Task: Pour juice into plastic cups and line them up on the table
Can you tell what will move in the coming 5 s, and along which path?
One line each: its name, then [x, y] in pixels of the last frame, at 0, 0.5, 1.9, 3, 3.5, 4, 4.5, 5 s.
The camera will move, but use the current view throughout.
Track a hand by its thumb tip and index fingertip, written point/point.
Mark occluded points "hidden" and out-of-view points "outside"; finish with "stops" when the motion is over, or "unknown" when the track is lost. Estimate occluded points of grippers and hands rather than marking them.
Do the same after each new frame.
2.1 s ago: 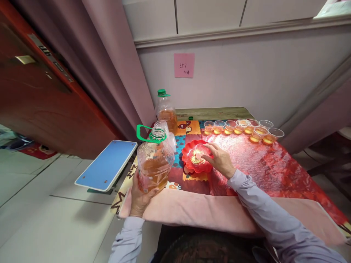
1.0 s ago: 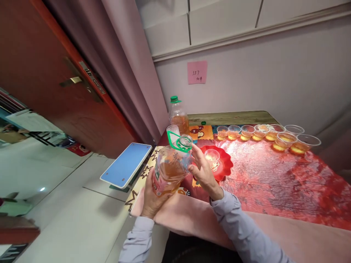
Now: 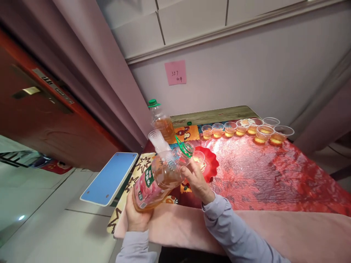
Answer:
open juice bottle with pink label and green handle: [159, 179] [153, 181] stops
left hand: [133, 187]/[141, 179] [118, 190]/[130, 181] [123, 184]/[136, 177] [121, 185]/[129, 175] stops
right hand: [180, 166]/[176, 155] [179, 166]/[175, 156] [184, 160]/[177, 160] stops

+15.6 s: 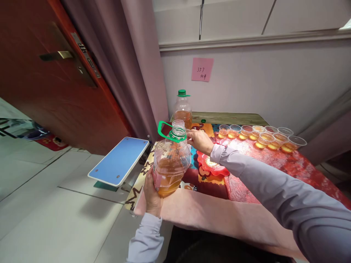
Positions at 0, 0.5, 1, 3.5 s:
open juice bottle with pink label and green handle: hidden hidden [167, 162] [176, 164]
clear plastic cup: hidden [208, 126] [215, 154] [216, 152]
right hand: [188, 141]/[186, 141] [211, 129]/[211, 132] [217, 155]/[216, 155] [205, 156]/[200, 145]

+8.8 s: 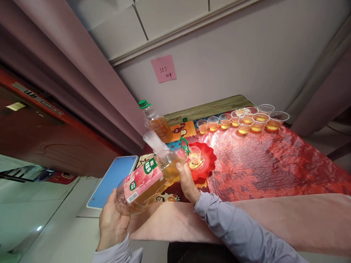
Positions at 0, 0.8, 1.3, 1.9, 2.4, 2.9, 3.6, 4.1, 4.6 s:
left hand: [121, 187]/[127, 179] [121, 187]/[127, 180] [123, 186]/[126, 177] [121, 187]/[128, 180] [122, 187]/[128, 179] [119, 186]/[127, 180] [130, 186]/[135, 177] [130, 190]/[140, 182] [132, 205]/[131, 186]
right hand: [178, 162]/[173, 155] [178, 161]/[172, 155] [179, 161]/[173, 154] [178, 161]/[173, 154] [179, 161]/[173, 155] [179, 161]/[173, 155] [175, 162]/[177, 153] [163, 180]/[172, 157] [156, 181]/[166, 155]

